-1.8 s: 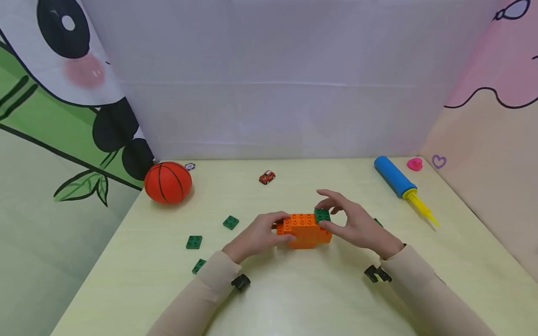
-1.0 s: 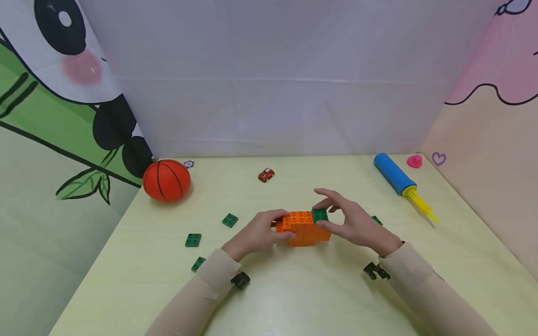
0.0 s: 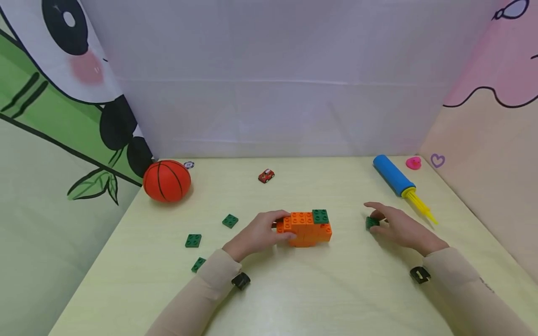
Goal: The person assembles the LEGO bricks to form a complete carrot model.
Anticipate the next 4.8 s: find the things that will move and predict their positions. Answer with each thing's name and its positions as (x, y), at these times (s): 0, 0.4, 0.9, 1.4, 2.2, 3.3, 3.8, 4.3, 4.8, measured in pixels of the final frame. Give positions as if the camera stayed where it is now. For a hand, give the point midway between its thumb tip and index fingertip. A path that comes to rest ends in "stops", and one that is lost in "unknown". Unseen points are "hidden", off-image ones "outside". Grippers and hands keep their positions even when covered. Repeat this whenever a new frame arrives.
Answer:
green square LEGO brick: (320, 217) (321, 216) (321, 215) (321, 216) (325, 206) stops
green square LEGO brick: (372, 223) (329, 202) (307, 214) (308, 216) (319, 205) stops
green square LEGO brick: (230, 221) (230, 221) (230, 221) (230, 221) (238, 213) (299, 207) stops
green square LEGO brick: (193, 241) (193, 241) (193, 241) (193, 241) (193, 241) (193, 241) (196, 239) (199, 236) (271, 202)
left hand: (287, 225) (288, 226) (289, 227) (290, 227) (235, 210) (296, 206) (265, 208) (205, 235) (275, 199)
right hand: (358, 216) (319, 197) (296, 206) (298, 209) (309, 201) stops

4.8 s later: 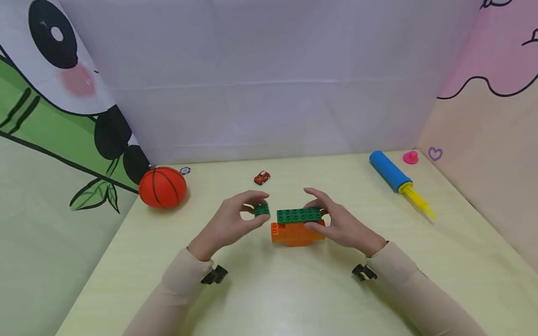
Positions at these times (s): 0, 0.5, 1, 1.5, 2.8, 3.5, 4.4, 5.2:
green square LEGO brick: (261, 210) (275, 214) (276, 215) (276, 215) (285, 219) hidden hidden hidden
green square LEGO brick: hidden hidden hidden (199, 271) (306, 217) (315, 210) stops
left hand: (260, 208) (277, 211) (258, 217) (198, 270) (300, 217) (311, 209) (314, 216) (309, 216)
right hand: (297, 208) (296, 208) (297, 207) (297, 208) (303, 208) (304, 211) (307, 205) (306, 206)

